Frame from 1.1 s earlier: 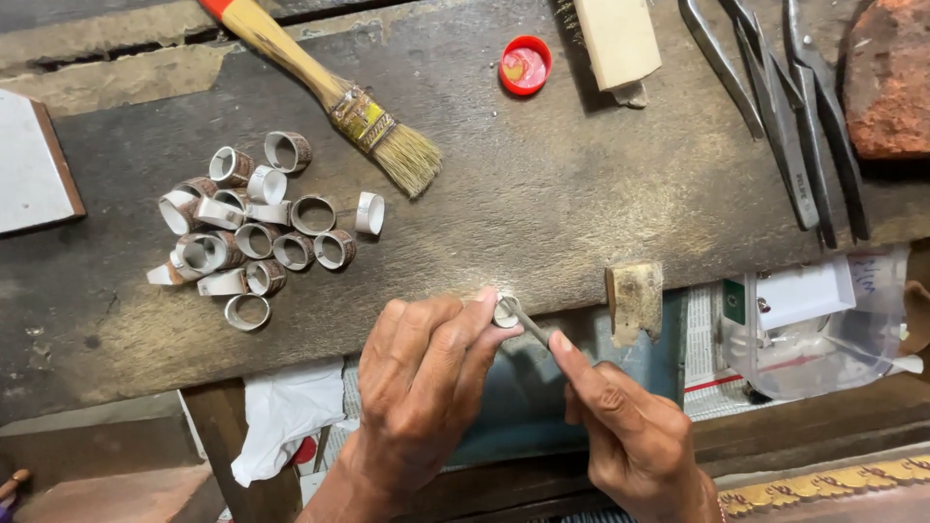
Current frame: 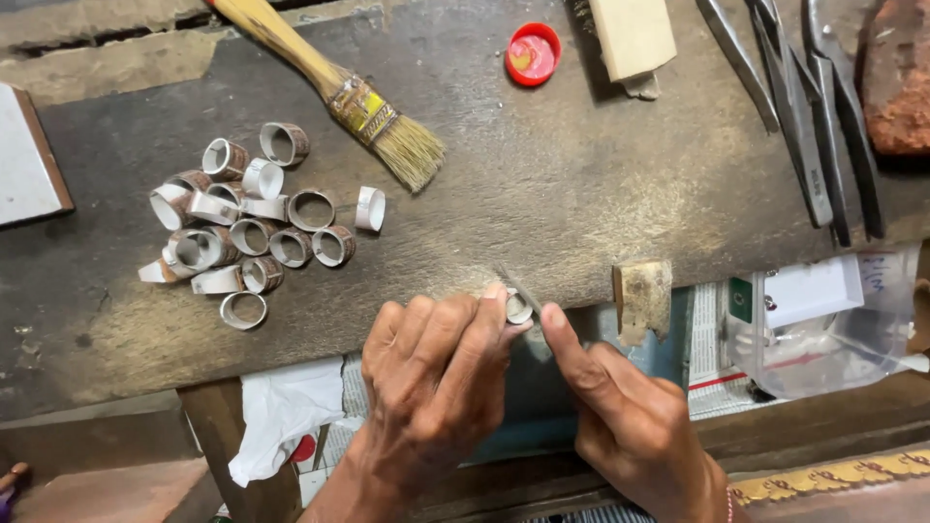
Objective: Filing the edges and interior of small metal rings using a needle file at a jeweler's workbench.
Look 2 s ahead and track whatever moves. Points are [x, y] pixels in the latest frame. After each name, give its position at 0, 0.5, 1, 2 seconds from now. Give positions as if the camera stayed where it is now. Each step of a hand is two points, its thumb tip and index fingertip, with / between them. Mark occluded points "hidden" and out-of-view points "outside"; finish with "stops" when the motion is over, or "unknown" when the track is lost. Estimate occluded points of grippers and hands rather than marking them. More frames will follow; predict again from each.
right hand: [584, 363]/[554, 319] [601, 380]/[556, 336] [582, 376]/[550, 326] [574, 360]/[545, 311]

